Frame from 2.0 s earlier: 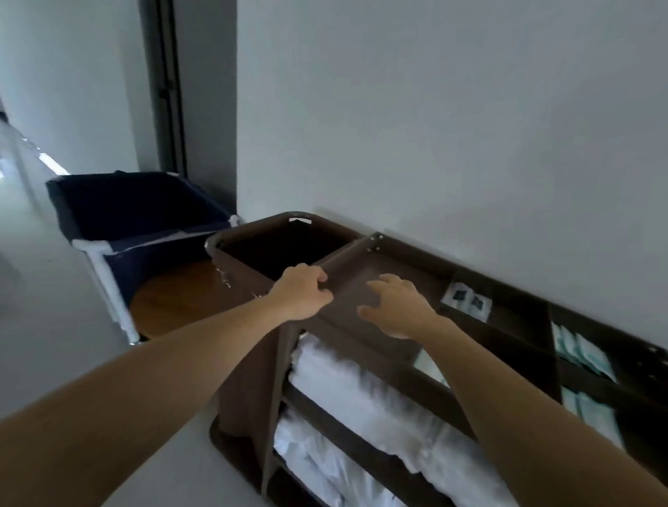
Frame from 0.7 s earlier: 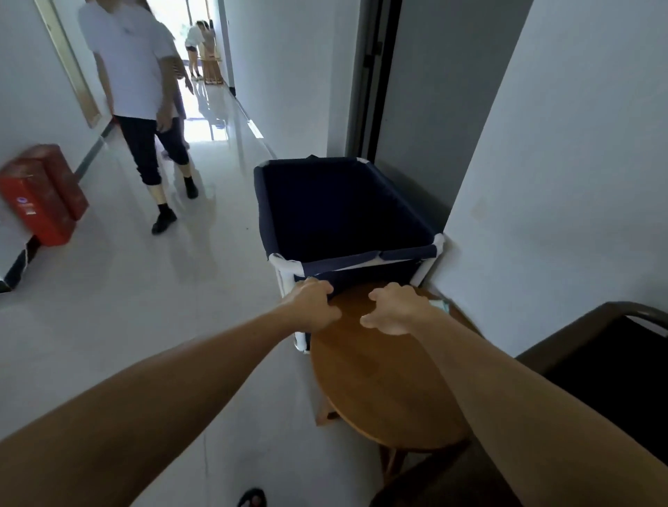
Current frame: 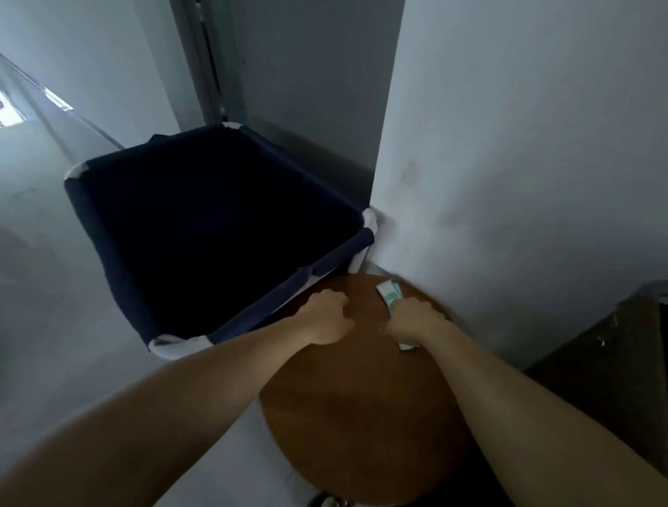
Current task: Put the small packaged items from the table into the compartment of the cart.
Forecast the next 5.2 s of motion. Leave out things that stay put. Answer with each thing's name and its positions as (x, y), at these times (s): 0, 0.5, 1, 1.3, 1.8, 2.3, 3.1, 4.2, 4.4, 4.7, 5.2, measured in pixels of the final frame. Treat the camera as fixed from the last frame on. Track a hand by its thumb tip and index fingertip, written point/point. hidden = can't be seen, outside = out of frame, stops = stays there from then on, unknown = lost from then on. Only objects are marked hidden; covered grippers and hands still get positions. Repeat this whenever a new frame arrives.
white and teal long packet: (394, 305) (394, 305) (398, 305) (401, 303) (389, 311) (396, 319) (387, 311) (421, 261) (420, 262) (422, 312) outside
white and teal long packet: hidden (396, 321) (396, 321) (396, 321) (400, 310) (384, 318) (379, 321) (414, 246) (425, 243) (454, 308) outside
left hand: (354, 317)/(348, 295) (376, 301)/(370, 295) (375, 317)/(370, 312) (377, 319)/(371, 315) (369, 323)/(366, 321) (366, 324)/(367, 323) (380, 304)/(377, 310) (421, 253)/(423, 252) (422, 253)/(423, 254) (439, 304)/(444, 302) outside
right hand: (380, 326)/(391, 311) (404, 316)/(414, 313) (400, 321)/(417, 318) (402, 324)/(414, 328) (379, 318)/(392, 334) (386, 334)/(394, 336) (377, 326)/(385, 326) (457, 262)/(479, 262) (452, 274)/(525, 241) (452, 349)/(481, 343) outside

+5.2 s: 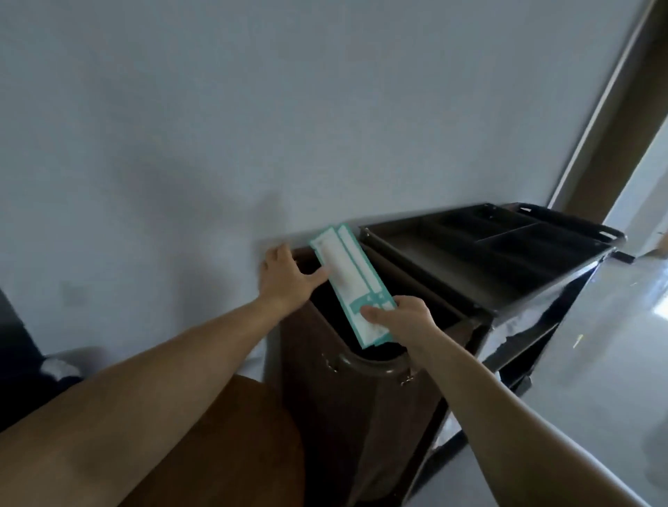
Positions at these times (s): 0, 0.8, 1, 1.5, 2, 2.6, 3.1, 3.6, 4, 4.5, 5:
white and teal long packet: (349, 286) (540, 298) (557, 279) (596, 261) (623, 247) (543, 211) (535, 213) (541, 215) (542, 218) (560, 224) (566, 240)
white and teal long packet: (365, 277) (572, 305) (585, 286) (628, 271) (663, 250) (594, 216) (590, 231) (587, 238) (595, 235) (629, 227) (629, 227)
left hand: (336, 268)/(295, 253) (550, 300)/(544, 295) (563, 279)/(561, 276) (604, 260)/(599, 260) (633, 246)/(625, 245) (546, 211)/(545, 210) (539, 211)/(534, 211) (544, 214)/(540, 212) (547, 215)/(537, 215) (563, 222)/(562, 221) (554, 224)/(552, 226)
right hand: (357, 312)/(369, 312) (555, 303)/(553, 303) (571, 284)/(570, 286) (619, 271)/(618, 274) (642, 253)/(643, 251) (577, 221)/(577, 221) (556, 242)/(558, 241) (555, 253)/(552, 252) (556, 253)/(559, 244) (559, 222)/(561, 226) (566, 240)/(573, 237)

